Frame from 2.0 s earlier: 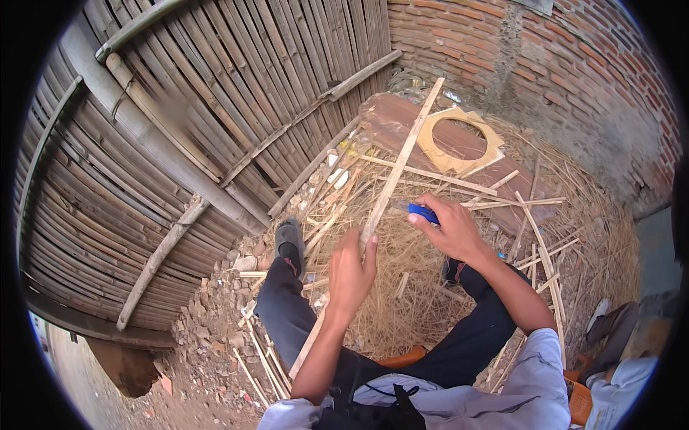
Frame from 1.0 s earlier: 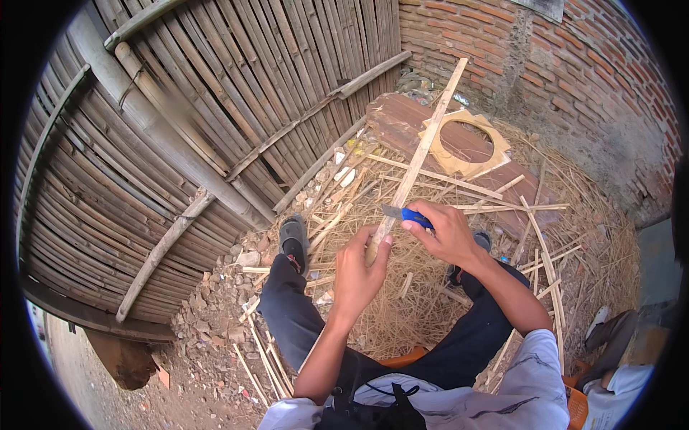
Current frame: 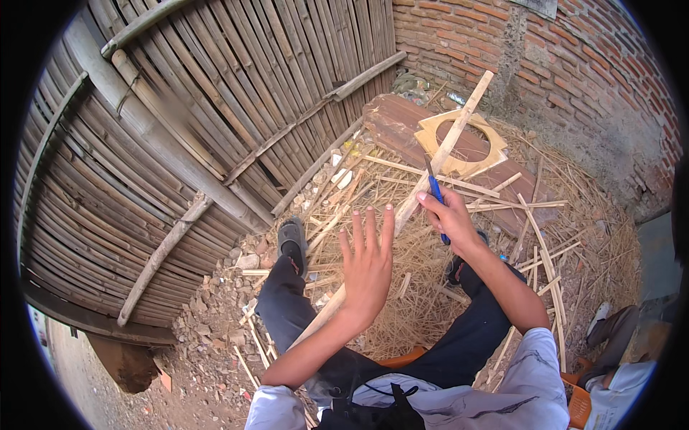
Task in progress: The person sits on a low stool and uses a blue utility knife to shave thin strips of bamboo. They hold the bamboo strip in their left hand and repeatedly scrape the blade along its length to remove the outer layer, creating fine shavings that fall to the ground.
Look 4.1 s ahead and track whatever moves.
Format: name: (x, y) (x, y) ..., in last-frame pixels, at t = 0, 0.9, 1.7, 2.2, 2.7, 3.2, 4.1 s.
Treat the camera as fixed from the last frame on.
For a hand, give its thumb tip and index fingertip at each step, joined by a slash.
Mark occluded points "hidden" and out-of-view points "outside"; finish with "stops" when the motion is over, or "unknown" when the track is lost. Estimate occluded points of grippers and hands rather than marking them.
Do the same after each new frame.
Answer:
long bamboo strip: (420, 191) (412, 196) (396, 182) (409, 180) (395, 182) (384, 199) (390, 202)
blue utility knife: (437, 193) (438, 189) (432, 181) (430, 172) (415, 167) (398, 192) (393, 192)
left hand: (381, 248)/(385, 211) (383, 231)/(393, 197) (398, 190)/(387, 176) (403, 201)/(399, 185) (382, 209)/(383, 188) (372, 220)/(371, 208) (394, 209)/(388, 201)
right hand: (419, 194)/(417, 203) (424, 189)/(422, 193) (418, 181)/(424, 171) (414, 172)/(414, 172) (407, 175)/(410, 165) (401, 200)/(402, 185) (400, 198)/(391, 178)

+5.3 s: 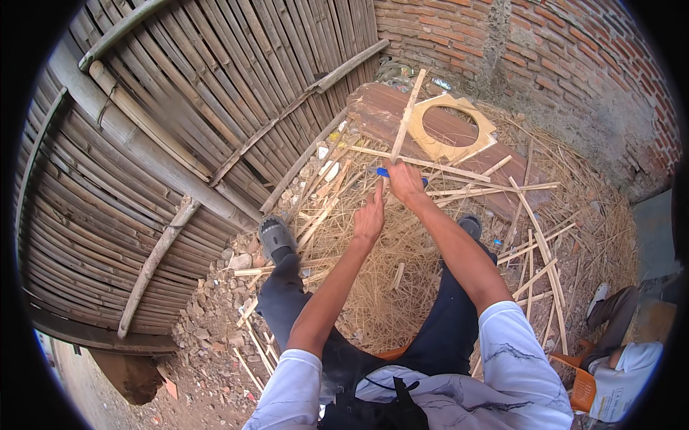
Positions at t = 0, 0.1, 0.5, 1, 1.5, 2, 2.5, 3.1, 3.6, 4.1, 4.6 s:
long bamboo strip: (385, 181) (387, 180) (376, 177) (374, 160) (378, 155) (379, 151) (379, 153) (381, 155) (382, 155) (386, 159) (389, 174)
blue utility knife: (385, 173) (386, 170) (374, 171) (384, 156) (394, 152) (394, 151) (395, 152) (394, 154) (394, 153) (398, 155) (400, 161)
left hand: (381, 204)/(377, 180) (384, 200)/(377, 176) (379, 192)/(367, 175) (374, 180)/(368, 166) (374, 178)/(378, 177) (376, 178)/(384, 177) (379, 179)/(389, 177) (371, 188)/(367, 166) (367, 198)/(365, 162) (367, 196)/(372, 163) (374, 201)/(381, 175)
right hand: (395, 177)/(387, 163) (395, 176)/(389, 160) (385, 182)/(376, 155) (381, 160)/(385, 133) (381, 154)/(386, 141) (378, 155)/(384, 143) (379, 155)/(385, 145) (386, 159)/(389, 146) (387, 157)/(390, 147) (391, 159)/(394, 153) (392, 172)/(396, 173)

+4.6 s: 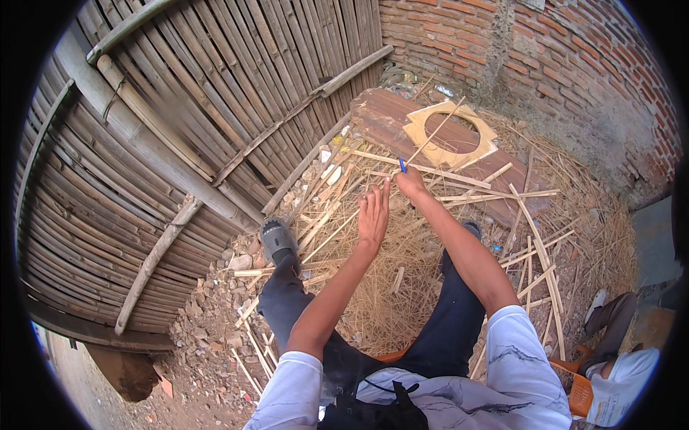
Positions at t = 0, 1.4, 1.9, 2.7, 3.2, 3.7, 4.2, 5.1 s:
long bamboo strip: (392, 178) (392, 183) (392, 180) (406, 171) (411, 163) (404, 124) (394, 162) (384, 184)
blue utility knife: (403, 166) (403, 173) (402, 172) (423, 157) (420, 147) (428, 104) (414, 149) (401, 172)
left hand: (377, 204)/(385, 179) (382, 206)/(387, 180) (379, 207)/(381, 179) (510, 354)/(502, 346) (514, 428)/(502, 422) (451, 173)/(440, 165) (368, 191)/(361, 164) (358, 201)/(351, 195)
right hand: (395, 176)/(399, 178) (393, 180)/(395, 182) (388, 175)/(389, 180) (408, 162)/(413, 163) (408, 155)/(419, 152) (411, 107)/(426, 107) (398, 152)/(407, 152) (389, 174)/(393, 179)

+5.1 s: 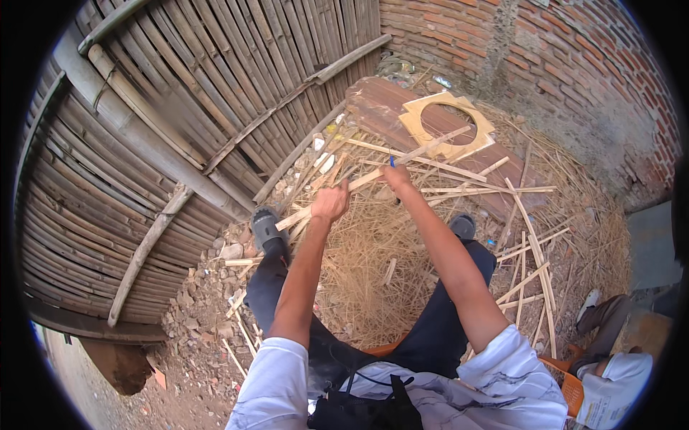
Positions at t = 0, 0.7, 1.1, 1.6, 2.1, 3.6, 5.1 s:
long bamboo strip: (375, 175) (370, 178) (369, 179) (371, 178) (373, 157) (411, 179) (395, 132)
blue utility knife: (393, 163) (388, 166) (387, 167) (389, 166) (411, 138) (424, 175) (415, 160)
left hand: (348, 192)/(341, 187) (343, 195)/(336, 188) (342, 197)/(336, 187) (347, 195)/(341, 189) (355, 173)/(353, 168) (399, 207)/(384, 204) (385, 185)/(407, 198)
right hand: (380, 165)/(384, 170) (376, 170)/(378, 176) (375, 171)/(377, 177) (377, 168)/(380, 177) (398, 144)/(398, 146) (415, 180)/(414, 151) (389, 164)/(388, 154)

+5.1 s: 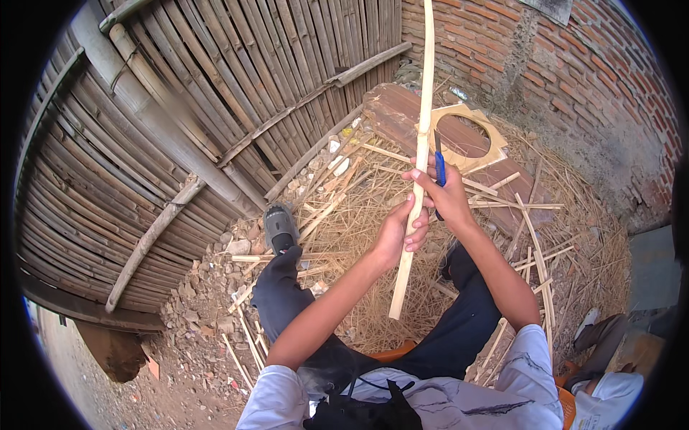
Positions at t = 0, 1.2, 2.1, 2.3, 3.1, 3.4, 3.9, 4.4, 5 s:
long bamboo strip: (423, 140) (434, 168) (402, 214) (393, 212) (360, 236) (363, 243) (365, 253) (364, 257) (358, 268)
blue utility knife: (440, 169) (443, 170) (432, 197) (429, 192) (400, 230) (398, 236) (394, 245) (393, 247) (404, 228)
left hand: (409, 191)/(430, 206) (411, 202)/(401, 196) (363, 213)/(366, 188) (371, 219)/(366, 216) (352, 267)/(355, 272) (359, 266)/(366, 277) (362, 264)/(366, 278) (361, 269)/(363, 278) (356, 277)/(356, 296)
right hand: (415, 171)/(414, 161) (427, 178)/(417, 167) (444, 207)/(436, 196) (439, 204)/(432, 191) (392, 242)/(398, 227) (388, 248)/(392, 231) (387, 254)/(390, 238) (388, 258)/(393, 240) (407, 224)/(414, 211)

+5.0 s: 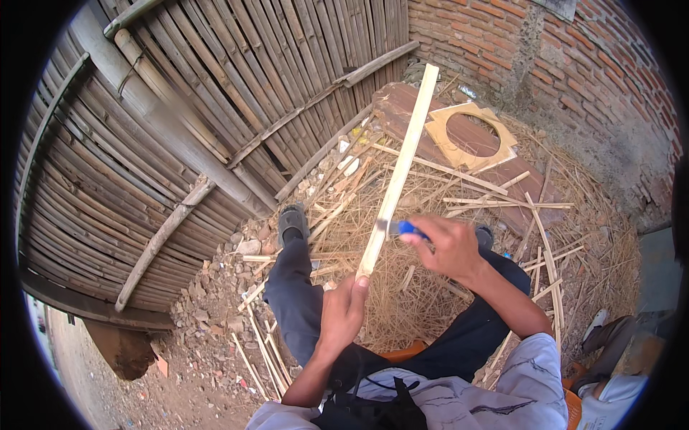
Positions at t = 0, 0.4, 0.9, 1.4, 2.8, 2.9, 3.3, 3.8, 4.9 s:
long bamboo strip: (365, 270) (353, 277) (378, 254) (376, 253) (362, 286) (357, 292) (338, 308) (302, 305) (376, 255)
blue utility knife: (410, 229) (433, 208) (401, 245) (407, 238) (440, 195) (441, 189) (448, 160) (468, 178) (403, 244)
left hand: (363, 278)/(363, 298) (347, 281)/(357, 298) (366, 254)/(376, 282) (372, 260)/(374, 277) (360, 295)/(357, 298) (355, 299)/(351, 302) (336, 315)/(335, 319) (305, 312)/(305, 320) (375, 260)/(381, 272)
right hand: (413, 226)/(420, 212) (426, 210)/(430, 200) (394, 255)/(400, 240) (398, 249)/(407, 233) (426, 199)/(434, 190) (428, 192)/(434, 183) (439, 160)/(444, 157) (462, 174)/(471, 175) (394, 255)/(402, 239)

